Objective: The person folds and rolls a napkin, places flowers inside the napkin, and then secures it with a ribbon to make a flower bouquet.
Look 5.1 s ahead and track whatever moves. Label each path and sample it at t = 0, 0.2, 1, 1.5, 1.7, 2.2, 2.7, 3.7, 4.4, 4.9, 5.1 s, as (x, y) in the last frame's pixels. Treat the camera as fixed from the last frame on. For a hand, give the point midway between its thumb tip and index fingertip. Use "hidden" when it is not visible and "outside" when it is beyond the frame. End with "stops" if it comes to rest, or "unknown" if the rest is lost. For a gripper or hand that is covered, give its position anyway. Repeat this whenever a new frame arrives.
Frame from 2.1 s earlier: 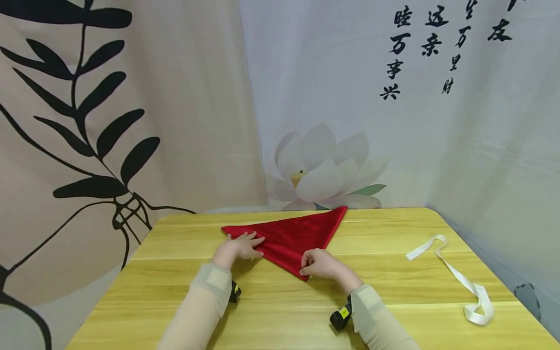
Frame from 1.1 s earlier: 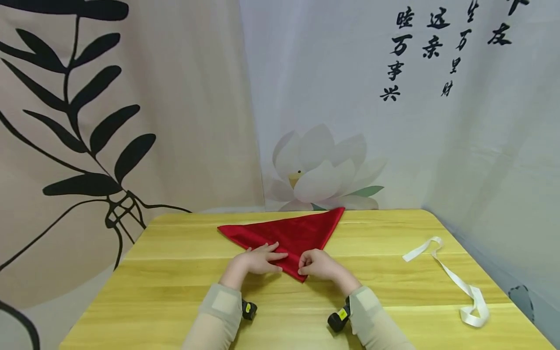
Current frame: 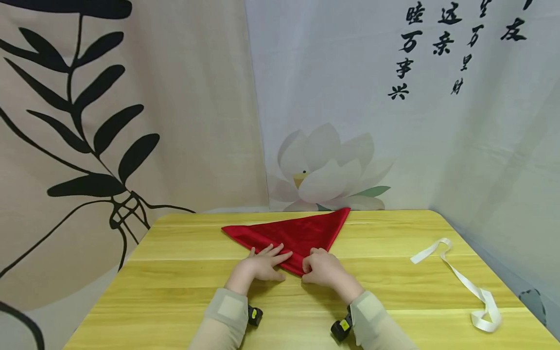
left hand: (284, 265) (284, 264) (285, 262) (284, 259) (285, 259) (284, 258) (284, 256) (284, 244) (287, 243) (284, 241) (280, 239)
right hand: (302, 277) (302, 277) (302, 272) (303, 272) (304, 271) (302, 273) (303, 267) (310, 253) (315, 253) (318, 255) (319, 255)

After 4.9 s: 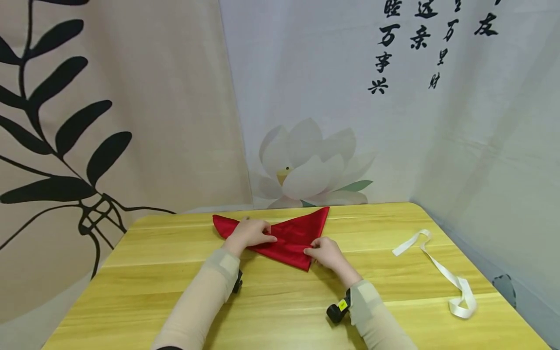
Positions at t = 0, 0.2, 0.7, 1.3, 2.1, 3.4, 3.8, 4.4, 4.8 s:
left hand: (268, 239) (263, 237) (269, 240) (281, 252) (280, 252) stops
right hand: (302, 252) (303, 252) (304, 253) (304, 253) (295, 259) (297, 264) (298, 261) (300, 259) (300, 256)

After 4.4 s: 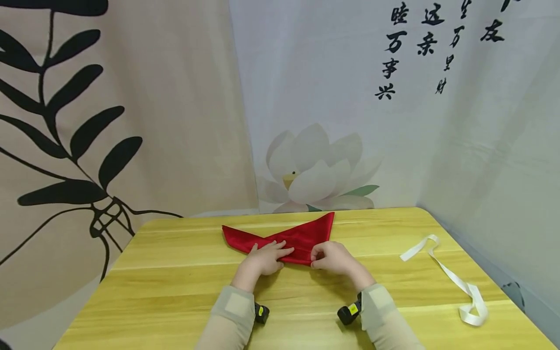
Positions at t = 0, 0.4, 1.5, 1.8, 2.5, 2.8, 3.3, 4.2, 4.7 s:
right hand: (307, 263) (307, 260) (310, 263) (310, 258) (311, 253) stops

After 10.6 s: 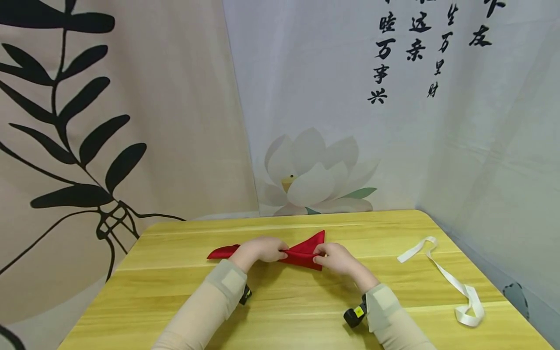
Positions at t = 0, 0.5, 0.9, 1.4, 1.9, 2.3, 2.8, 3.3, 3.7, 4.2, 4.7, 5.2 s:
left hand: (282, 257) (282, 253) (280, 250) (281, 247) (283, 246) (287, 245) (302, 258) (301, 264) unknown
right hand: (310, 259) (310, 257) (311, 254) (314, 254) (316, 252) (315, 254) (316, 254) (318, 255) (320, 252) (311, 263) stops

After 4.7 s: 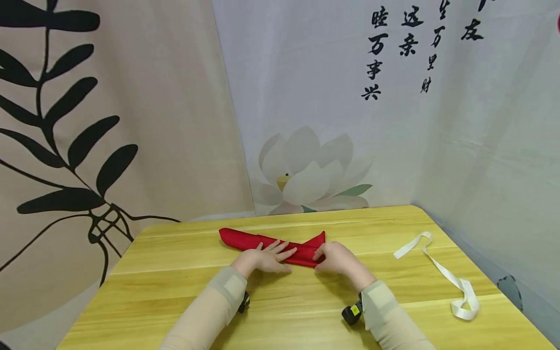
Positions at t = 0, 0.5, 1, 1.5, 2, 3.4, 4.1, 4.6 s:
right hand: (309, 265) (309, 264) (308, 263) (312, 266) (315, 260) (320, 246) stops

